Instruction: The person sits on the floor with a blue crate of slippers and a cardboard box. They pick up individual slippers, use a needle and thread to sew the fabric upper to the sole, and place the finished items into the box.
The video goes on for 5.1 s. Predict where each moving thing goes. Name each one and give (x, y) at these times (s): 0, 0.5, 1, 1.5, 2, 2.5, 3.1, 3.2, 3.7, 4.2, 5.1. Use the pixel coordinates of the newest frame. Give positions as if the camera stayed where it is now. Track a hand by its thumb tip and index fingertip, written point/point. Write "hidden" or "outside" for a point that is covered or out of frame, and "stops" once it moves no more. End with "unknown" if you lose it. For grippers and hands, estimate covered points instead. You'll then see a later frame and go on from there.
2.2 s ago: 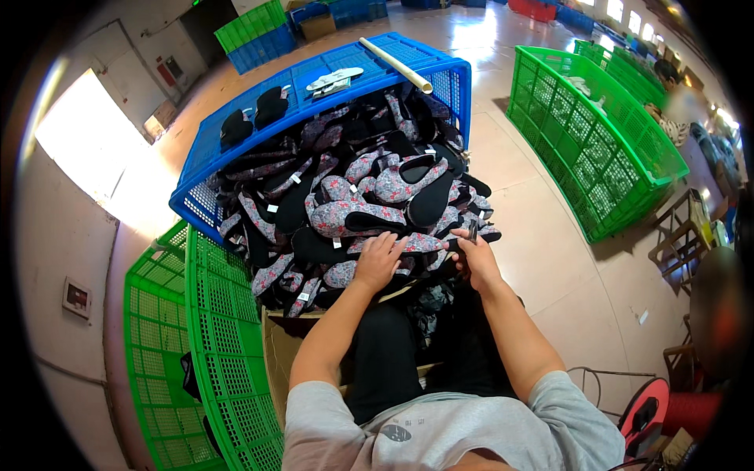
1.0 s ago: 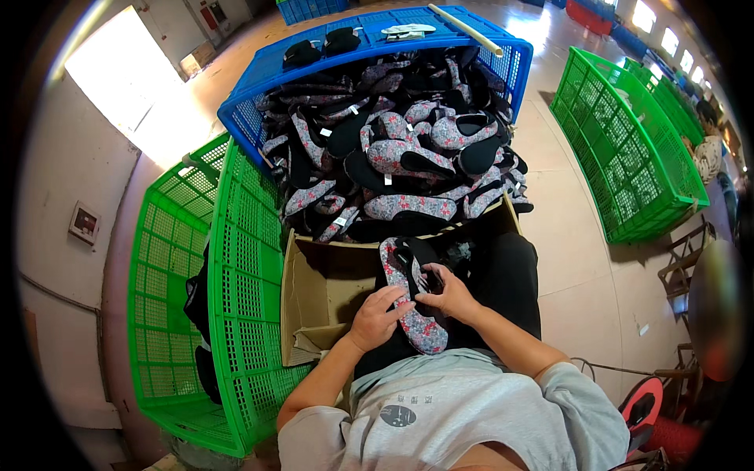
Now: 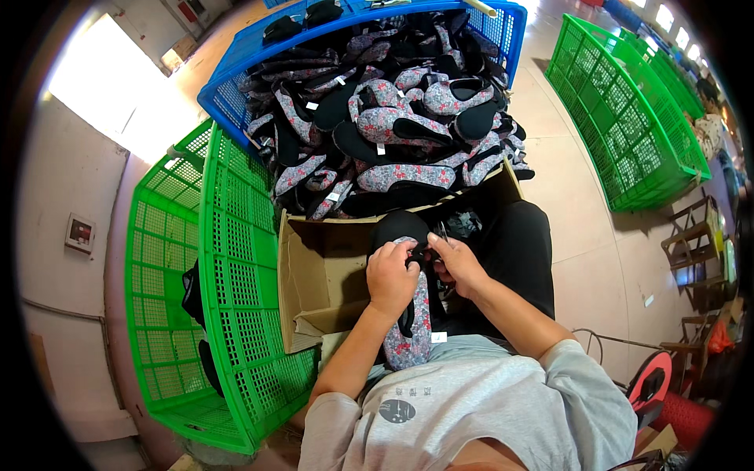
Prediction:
small black thread snips: (444, 234) (443, 221) (448, 217) (443, 239) (427, 244) (421, 239) (424, 236) (424, 236) (424, 232) (428, 238) (418, 233)
left hand: (411, 262)/(410, 247) (409, 258)/(406, 244) (416, 243)/(413, 245) (414, 231)/(415, 238) (415, 230)/(418, 234) (418, 230)/(418, 234) (392, 211)/(411, 220) (382, 216)/(403, 223) (404, 237)/(405, 234) (415, 226)/(413, 229) (419, 224)/(419, 227)
right hand: (429, 237)/(430, 252) (422, 231)/(428, 228) (430, 226)/(431, 227) (451, 236)/(446, 249) (432, 241)/(431, 254) (426, 238)/(427, 256) (432, 228)/(423, 246) (433, 227)/(424, 246) (433, 225)/(426, 243) (435, 235)/(436, 249) (425, 233)/(429, 246)

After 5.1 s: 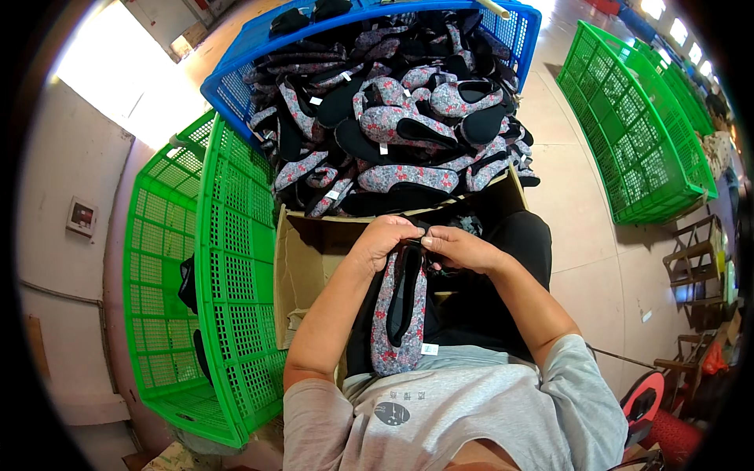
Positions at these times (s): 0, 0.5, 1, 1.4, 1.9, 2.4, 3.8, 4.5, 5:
floral slipper with black sole: (398, 307) (398, 308) (398, 307) (399, 310) (401, 311) (400, 313) (410, 314) (414, 313) (424, 301)
small black thread snips: (416, 240) (416, 241) (437, 262) (427, 269) (418, 263) (418, 261) (449, 222) (426, 244) (444, 231)
left hand: (418, 229)/(417, 233) (419, 228)/(419, 232) (405, 229)/(409, 215) (403, 261)/(408, 239) (405, 260)/(410, 242) (405, 261)/(410, 243) (422, 275)/(398, 241) (407, 267)/(406, 246) (412, 254)/(414, 230)
right hand: (423, 240)/(427, 253) (422, 238)/(428, 251) (446, 255)/(434, 265) (430, 271)/(426, 267) (425, 271)/(426, 269) (425, 269)/(427, 267) (432, 231)/(431, 235) (434, 266)/(431, 241) (445, 245)/(435, 233)

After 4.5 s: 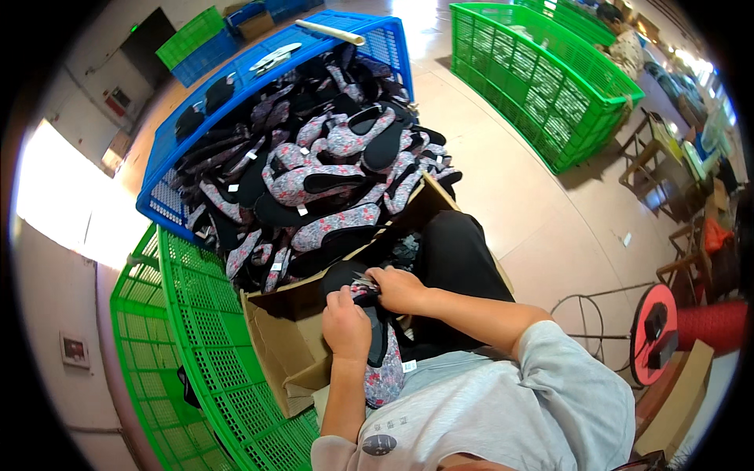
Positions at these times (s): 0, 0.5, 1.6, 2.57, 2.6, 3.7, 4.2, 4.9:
floral slipper with black sole: (379, 344) (384, 330) (368, 350) (368, 325) (371, 324) (359, 330) stops
small black thread snips: (366, 279) (377, 262) (366, 291) (386, 295) (387, 293) (385, 313) (385, 313) (383, 291)
left hand: (354, 306)/(346, 288) (356, 293)/(349, 272) (347, 326)/(363, 316) (350, 304)/(334, 284) (352, 303)/(334, 285) (331, 299)/(329, 290) (341, 313)/(340, 304) (338, 294)/(336, 290)
right hand: (381, 295)/(370, 275) (383, 273)/(370, 266) (362, 315)/(360, 310) (375, 304)/(371, 306) (376, 303)/(372, 305) (383, 322)/(384, 314) (382, 323)/(384, 313) (374, 310)/(372, 290)

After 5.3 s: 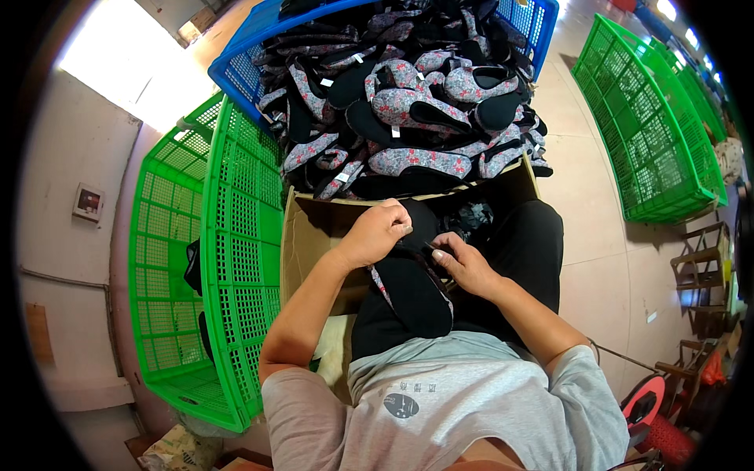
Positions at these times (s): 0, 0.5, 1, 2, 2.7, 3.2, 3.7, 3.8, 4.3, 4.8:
small black thread snips: (438, 248) (432, 250) (437, 243) (444, 222) (433, 236) (419, 238) (421, 239) (417, 240) (444, 253) (445, 260)
left hand: (407, 231)/(403, 228) (399, 244)/(402, 238) (405, 235)/(402, 231) (408, 231)/(409, 227) (409, 231)/(406, 227) (411, 228)/(409, 225) (413, 226)/(411, 223) (415, 220)/(414, 218) (393, 184)/(393, 176) (396, 271)/(388, 267)
right hand: (435, 256)/(437, 245) (431, 260)/(432, 251) (427, 254)/(430, 237) (423, 230)/(427, 233) (430, 241)/(430, 237) (422, 247)/(421, 241) (422, 248)/(422, 243) (423, 249)/(422, 243) (430, 260)/(436, 253) (434, 266)/(439, 258)

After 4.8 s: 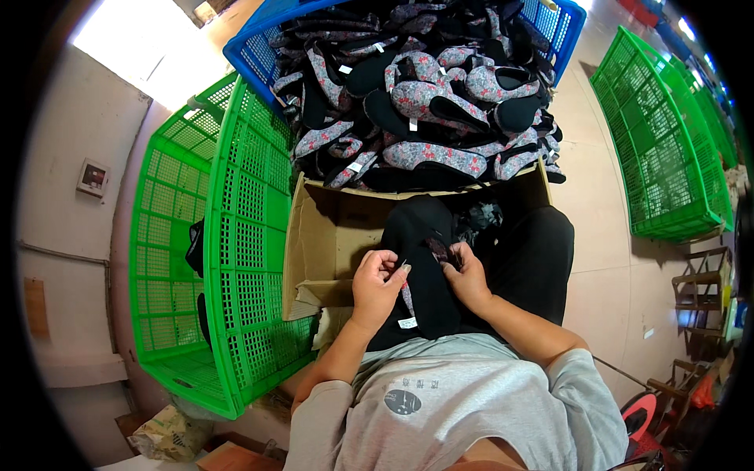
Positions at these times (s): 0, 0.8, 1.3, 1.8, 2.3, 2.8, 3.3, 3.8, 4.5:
small black thread snips: (454, 259) (455, 262) (456, 260) (455, 261) (457, 261) (457, 260) (464, 248) (441, 231) (434, 228)
left hand: (404, 267)/(396, 262) (389, 276)/(383, 276) (413, 248)/(413, 234) (426, 240)/(423, 234) (429, 234)/(426, 232) (427, 240)/(428, 229) (421, 222)/(419, 219) (422, 217)/(419, 214) (419, 211)/(416, 210)
right hand: (442, 265)/(448, 256) (446, 268)/(451, 255) (446, 264)/(452, 253) (445, 266)/(452, 254) (446, 265)/(453, 254) (445, 264)/(453, 253) (449, 253)/(456, 239) (442, 240)/(449, 226) (436, 234)/(443, 225)

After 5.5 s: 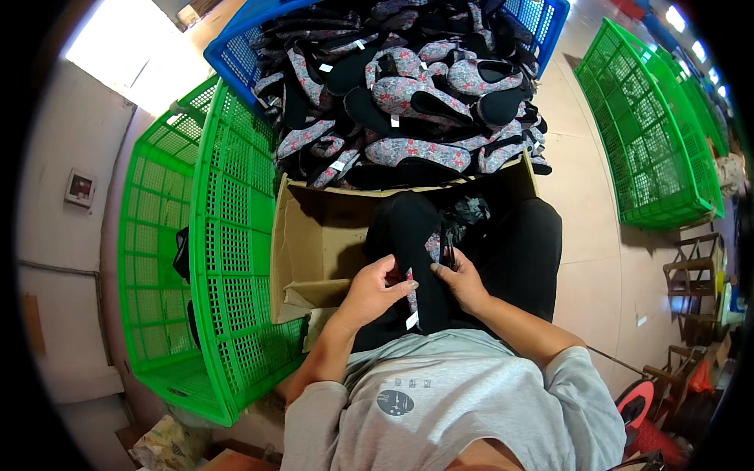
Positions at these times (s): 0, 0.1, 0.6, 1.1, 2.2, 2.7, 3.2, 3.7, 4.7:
floral slipper with black sole: (422, 268) (424, 268) (357, 252) (372, 246) (364, 239) (370, 240) (371, 238) (351, 247) (381, 245)
small black thread snips: (449, 251) (448, 248) (449, 252) (433, 267) (423, 262) (424, 260) (451, 240) (461, 238) (457, 244)
left hand: (407, 285)/(407, 274) (413, 277)/(402, 273) (326, 232)/(344, 215) (344, 233)/(343, 214) (335, 226)/(334, 210) (343, 225)/(341, 214) (343, 228)/(341, 211) (312, 229)/(327, 210) (386, 245)/(381, 245)
right hand: (432, 266)/(430, 254) (431, 263)/(429, 252) (432, 258)/(428, 250) (420, 270)/(421, 271) (423, 272)/(421, 256) (422, 269)/(420, 255) (445, 241)/(447, 230) (448, 240)/(450, 228) (433, 251)/(431, 235)

